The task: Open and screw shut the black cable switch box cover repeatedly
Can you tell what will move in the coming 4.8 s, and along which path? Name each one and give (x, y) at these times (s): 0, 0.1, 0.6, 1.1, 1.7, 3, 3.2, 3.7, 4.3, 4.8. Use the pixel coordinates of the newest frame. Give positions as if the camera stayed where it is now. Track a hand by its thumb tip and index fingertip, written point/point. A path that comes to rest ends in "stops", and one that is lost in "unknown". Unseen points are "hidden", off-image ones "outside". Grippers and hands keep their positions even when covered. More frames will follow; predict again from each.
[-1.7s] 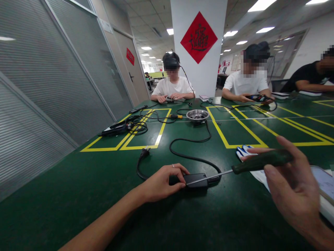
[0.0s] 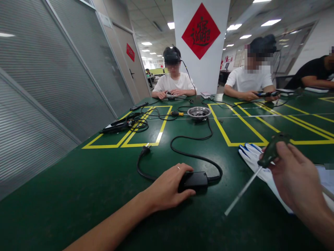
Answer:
green-handled screwdriver: (265, 160) (265, 168) (240, 176) (240, 175) (259, 187) stops
black switch box cover: (195, 179) (196, 177) (176, 167) (176, 166) (182, 168) (236, 168) (223, 149) (220, 161) stops
black switch box base shell: (198, 188) (199, 186) (180, 174) (180, 174) (186, 174) (179, 172) (178, 172) (177, 171) (192, 182) (195, 194)
black power cable with switch circuit board: (209, 180) (209, 178) (188, 169) (187, 169) (196, 169) (175, 165) (174, 161) (174, 156) (176, 160) (190, 176)
left hand: (194, 193)/(196, 172) (198, 196)/(198, 171) (180, 177)/(181, 165) (177, 176)/(180, 164) (187, 180)/(187, 164) (178, 167)/(176, 162) (177, 164)/(175, 160) (177, 159)/(173, 154) (180, 163)/(177, 157) (192, 182)/(189, 172)
right hand: (276, 144)/(271, 140) (260, 146)/(254, 145) (230, 169)/(232, 162) (231, 169)/(233, 163) (226, 175)/(228, 157) (236, 155)/(224, 156) (223, 150)/(219, 148) (204, 172)/(197, 164) (204, 193)/(197, 189) (215, 187)/(207, 173)

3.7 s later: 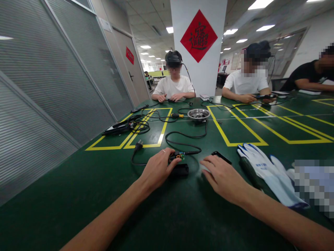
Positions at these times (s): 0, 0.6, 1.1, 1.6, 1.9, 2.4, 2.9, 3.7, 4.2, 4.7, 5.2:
green-handled screwdriver: (256, 181) (256, 181) (256, 181) (256, 181) (256, 181) (256, 181) (256, 181) (250, 171) (247, 165) (267, 153) (265, 152)
black switch box cover: (221, 157) (221, 157) (221, 157) (221, 157) (221, 157) (219, 160) (223, 155) (200, 178) (201, 181) (202, 181) (203, 179)
black switch box base shell: (180, 170) (194, 180) (198, 191) (197, 188) (197, 191) (200, 192) (199, 190) (200, 189) (201, 191) (201, 191) (202, 189)
black power cable with switch circuit board: (177, 156) (179, 160) (192, 174) (194, 182) (194, 184) (199, 186) (198, 183) (208, 183) stops
left hand: (179, 159)/(176, 155) (182, 163)/(179, 157) (195, 180)/(191, 171) (192, 195)/(196, 174) (196, 196)/(197, 175) (199, 196)/(205, 175) (195, 181)/(200, 170) (193, 190)/(201, 171) (202, 197)/(205, 169) (201, 193)/(204, 171) (199, 192)/(206, 180)
right hand: (205, 170)/(199, 163) (205, 190)/(199, 186) (216, 184)/(208, 171) (217, 184)/(206, 178) (216, 187)/(205, 182) (223, 166)/(222, 156) (225, 164)/(228, 150) (228, 168)/(225, 159) (238, 165)/(241, 161) (273, 136)/(274, 142) (270, 141)/(274, 143)

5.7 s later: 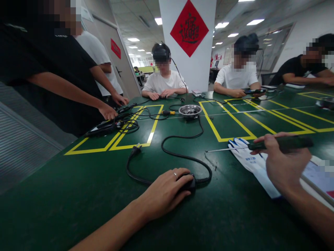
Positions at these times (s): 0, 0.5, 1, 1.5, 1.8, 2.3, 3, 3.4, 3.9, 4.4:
green-handled screwdriver: (257, 146) (253, 153) (249, 154) (248, 155) (247, 156) (250, 157) (278, 148) (272, 149) (265, 150) (238, 163)
small black screw: (207, 151) (195, 175) (194, 175) (192, 175) (193, 175) (193, 177) hidden hidden hidden hidden
small black screw: (216, 168) (216, 168) (216, 168) (216, 168) (216, 168) (216, 168) (216, 168) (215, 168) (202, 170) (180, 186)
left hand: (188, 193)/(196, 179) (190, 192)/(192, 180) (189, 193)/(193, 181) (189, 193)/(193, 180) (190, 194)/(194, 179) (190, 193)/(194, 178) (189, 195)/(194, 175) (186, 195)/(191, 174) (185, 195)/(189, 172) (176, 199)/(185, 173)
right hand: (265, 135)/(270, 136) (259, 138)/(258, 141) (254, 141)/(253, 145) (252, 141)/(252, 144) (253, 140)/(253, 145) (255, 143)/(258, 145) (290, 131)/(296, 137) (278, 133)/(282, 138) (271, 136)/(274, 141) (242, 149)/(241, 153)

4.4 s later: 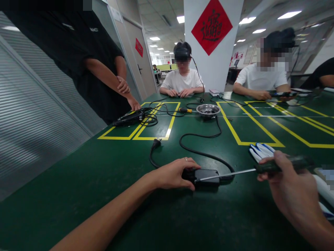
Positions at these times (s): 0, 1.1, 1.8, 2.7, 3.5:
green-handled screwdriver: (264, 168) (267, 165) (273, 164) (290, 165) (287, 159)
black switch box cover: (206, 175) (207, 175) (207, 175) (214, 176) (212, 175)
black switch box base shell: (207, 184) (208, 183) (207, 183) (215, 183) (215, 183)
small black screw: (198, 181) (203, 174) (208, 170) (220, 172) (220, 172)
left hand: (196, 192)/(204, 169) (198, 181)/(201, 177) (199, 192)/(203, 170) (207, 187)/(219, 173) (209, 185)/(218, 178)
right hand: (273, 153)/(269, 158) (279, 152)/(276, 155) (288, 151)/(286, 154) (311, 150)/(317, 150) (312, 154)/outside

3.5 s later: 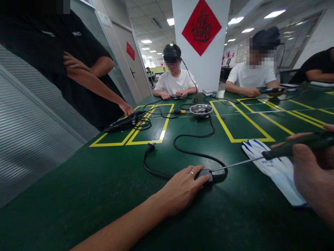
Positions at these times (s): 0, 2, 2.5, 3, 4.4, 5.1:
green-handled screwdriver: (272, 154) (242, 163) (269, 157) hidden (258, 179) (258, 179)
black switch box cover: (205, 175) (201, 176) (200, 177) (174, 155) (172, 150) (215, 171)
black switch box base shell: (208, 183) (202, 184) (201, 185) (177, 161) (176, 154) (155, 157)
black power cable with switch circuit board: (214, 178) (213, 177) (213, 179) (184, 154) (181, 148) (155, 152)
left hand: (202, 186)/(211, 178) (197, 188)/(198, 165) (198, 189)/(198, 167) (176, 165)/(177, 152) (177, 158)/(174, 149) (188, 162)/(183, 152)
right hand: (293, 148)/(333, 122) (272, 163)/(288, 135) (286, 142)/(288, 134) unknown

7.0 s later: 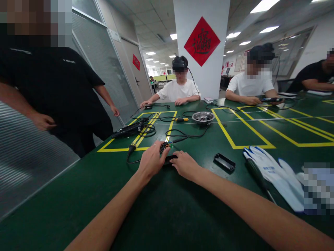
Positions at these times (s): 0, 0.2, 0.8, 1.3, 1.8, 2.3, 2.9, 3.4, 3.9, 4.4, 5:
black switch box cover: (224, 162) (224, 162) (224, 162) (224, 162) (224, 162) (225, 162) (230, 154) (209, 176) (204, 182) (206, 182) (208, 183)
black switch box base shell: (170, 160) (194, 167) (205, 190) (204, 192) (208, 192) (207, 193) (206, 190) (207, 190) stops
black power cable with switch circuit board: (165, 146) (166, 147) (199, 179) (201, 185) (206, 186) (206, 186) (205, 183) (200, 182) (214, 183) stops
left hand: (168, 148)/(166, 144) (170, 149)/(167, 146) (201, 183)/(198, 175) (197, 197)/(204, 177) (204, 196)/(212, 176) (204, 194)/(210, 175) (204, 185)/(207, 169) (208, 178)/(208, 164) (205, 190)/(211, 174) (208, 194)/(212, 178) (209, 194)/(213, 173)
right hand: (170, 167)/(169, 159) (197, 174)/(194, 168) (218, 183)/(209, 171) (219, 186)/(210, 181) (219, 185)/(213, 181) (229, 168)/(226, 157) (233, 161)/(234, 148) (213, 190)/(210, 171) (233, 166)/(230, 158) (235, 165)/(231, 157) (243, 162)/(248, 161)

